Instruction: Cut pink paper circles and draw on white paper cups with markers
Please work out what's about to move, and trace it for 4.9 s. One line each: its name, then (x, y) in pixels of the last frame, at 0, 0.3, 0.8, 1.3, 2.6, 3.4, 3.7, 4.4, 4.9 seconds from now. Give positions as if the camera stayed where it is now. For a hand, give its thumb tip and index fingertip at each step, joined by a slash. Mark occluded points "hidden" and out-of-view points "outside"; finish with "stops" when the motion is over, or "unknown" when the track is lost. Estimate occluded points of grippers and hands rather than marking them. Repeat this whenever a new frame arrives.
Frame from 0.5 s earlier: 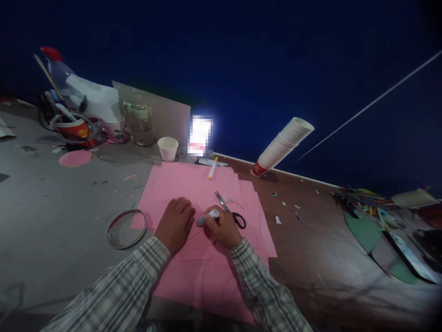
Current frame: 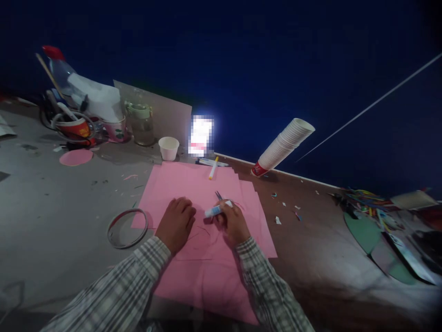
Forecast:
white and blue glue stick: (215, 210) (222, 207) (222, 206) (200, 214) (200, 213) (205, 217) (235, 203) (220, 210) (211, 213)
left hand: (192, 216)/(196, 215) (192, 216)/(196, 214) (198, 217)/(201, 206) (204, 217)/(201, 211) (203, 215)/(200, 209) (207, 219)/(205, 213) (197, 216)/(198, 198) (198, 224)/(199, 207) (199, 225)/(200, 208)
right hand: (219, 202)/(216, 210) (230, 194)/(223, 203) (232, 203)/(225, 202) (213, 218)/(209, 214) (213, 215)/(210, 219) (208, 227)/(209, 211) (241, 203)/(236, 202) (218, 211)/(222, 208) (211, 213)/(211, 212)

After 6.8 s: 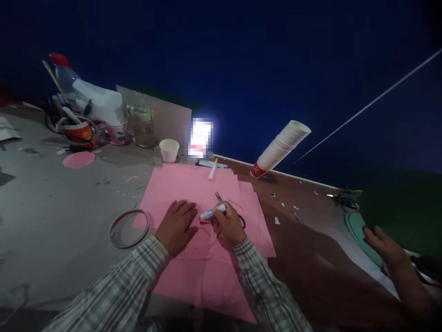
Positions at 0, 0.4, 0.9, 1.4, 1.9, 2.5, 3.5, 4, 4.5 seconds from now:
white and blue glue stick: (213, 212) (213, 210) (209, 214) (211, 214) (226, 201) (221, 203) (210, 212) (210, 212) (213, 210)
left hand: (194, 225)/(198, 212) (194, 225)/(198, 212) (195, 225)/(199, 212) (194, 225)/(198, 212) (194, 223)/(198, 212) (195, 213)/(199, 203) (195, 224)/(197, 212) (196, 224)/(198, 212) (198, 221)/(198, 212)
right hand: (213, 209)/(214, 211) (214, 207)/(215, 211) (211, 212)/(212, 212) (212, 210)/(215, 213) (231, 206)/(228, 199) (226, 209)/(223, 199) (205, 212)/(206, 212) (207, 211)/(207, 211) (211, 209)/(211, 209)

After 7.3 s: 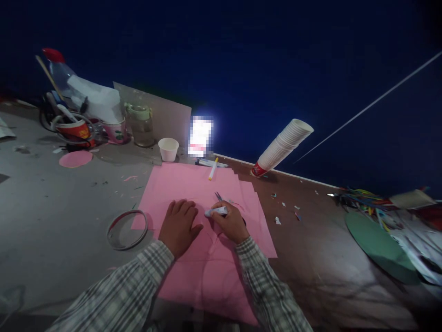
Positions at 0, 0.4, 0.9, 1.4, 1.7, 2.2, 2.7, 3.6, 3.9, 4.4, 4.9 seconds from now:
white and blue glue stick: (215, 212) (214, 211) (217, 209) (226, 201) (220, 202) (199, 219) (196, 216) (192, 217) (198, 214) (200, 215) (204, 217)
left hand: (199, 223)/(197, 213) (199, 223)/(198, 213) (199, 223)/(199, 213) (201, 225)/(199, 209) (199, 218)/(202, 210) (198, 218)/(206, 212) (197, 214)/(199, 208) (193, 208)/(194, 213) (205, 216)/(199, 217) (203, 216)/(207, 212) (202, 217)/(207, 214)
right hand: (212, 213)/(213, 214) (212, 212)/(212, 212) (214, 208)/(215, 207) (226, 202)/(222, 194) (224, 207)/(224, 189) (212, 217)/(200, 209) (206, 220)/(200, 229) (236, 199)/(235, 196) (227, 202)/(225, 198) (218, 213)/(213, 205) (215, 218)/(209, 212)

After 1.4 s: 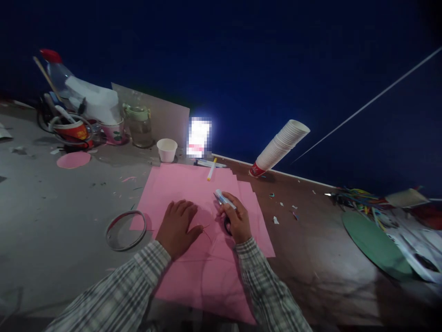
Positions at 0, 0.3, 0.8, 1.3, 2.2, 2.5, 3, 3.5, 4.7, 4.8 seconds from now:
white and blue glue stick: (224, 200) (219, 201) (198, 218) (195, 216) (191, 216) (197, 214) (199, 215) (203, 216) (221, 194) (221, 194)
curved pink paper strip: (204, 219) (204, 219) hidden hidden hidden hidden hidden hidden (195, 220) (197, 221)
left hand: (200, 224)/(198, 209) (197, 217)/(201, 210) (196, 217)/(204, 212) (195, 213)/(197, 207) (191, 207)/(192, 212) (204, 215)/(198, 217) (202, 216)/(206, 211) (201, 217)/(206, 214) (188, 212)/(188, 203) (188, 212)/(188, 203)
right hand: (224, 201)/(221, 193) (222, 206)/(223, 189) (210, 217)/(198, 208) (205, 219)/(199, 229) (235, 198)/(233, 196) (225, 202)/(224, 197) (217, 212)/(212, 204) (213, 218)/(207, 211) (228, 201)/(228, 191) (221, 203)/(218, 200)

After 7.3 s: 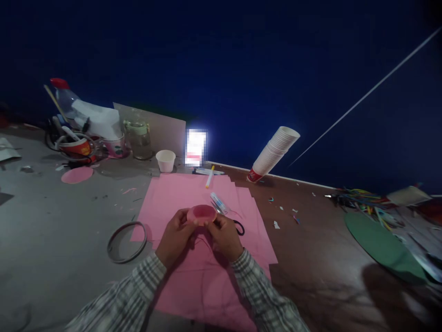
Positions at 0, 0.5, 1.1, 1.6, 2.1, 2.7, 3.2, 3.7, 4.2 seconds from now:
curved pink paper strip: (202, 215) (198, 218) (200, 218) (202, 218) (206, 220) (203, 223) (197, 234) (204, 234) (199, 226)
left hand: (201, 219)/(196, 214) (200, 222)/(201, 225) (201, 223)/(201, 225) (198, 222)/(199, 226) (202, 224)/(198, 232) (196, 223)/(194, 227) (183, 221)/(186, 223) (185, 215)/(184, 211) (193, 216)/(185, 208)
right hand: (205, 221)/(204, 227) (200, 223)/(203, 230) (201, 224)/(202, 231) (203, 223)/(208, 233) (204, 225)/(208, 212) (212, 222)/(212, 207) (211, 219)/(207, 211) stops

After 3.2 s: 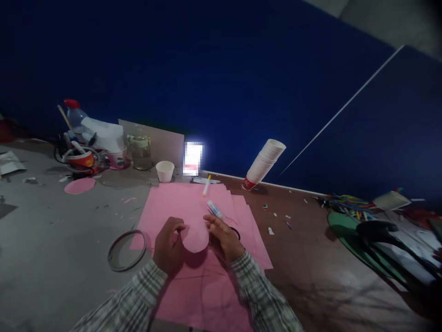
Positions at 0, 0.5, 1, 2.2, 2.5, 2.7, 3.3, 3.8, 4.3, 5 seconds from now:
curved pink paper strip: (195, 236) (202, 237) (197, 230) (187, 201) (181, 203) stops
short white paper cup: (165, 172) (165, 172) (165, 172) (165, 172) (165, 172) (165, 172) (163, 171) (178, 187) hidden hidden
thin tape ring: (127, 251) (127, 251) (127, 251) (127, 251) (127, 251) (127, 251) (127, 251) (127, 251) (127, 251) (111, 220)
left hand: (182, 227)/(185, 229) (184, 222)/(183, 219) (192, 222)/(185, 216) (176, 216)/(176, 213) (173, 215)/(173, 213) (172, 215)/(173, 213) (176, 217)/(177, 215) (178, 216)/(161, 200) unknown
right hand: (208, 225)/(205, 218) (210, 229)/(208, 216) (210, 226)/(206, 217) (198, 190)/(195, 181) (184, 201)/(180, 194) (185, 204)/(179, 196) (171, 177)/(162, 169) (181, 179)/(178, 186) (155, 234)/(148, 223) (101, 238)/(105, 242)

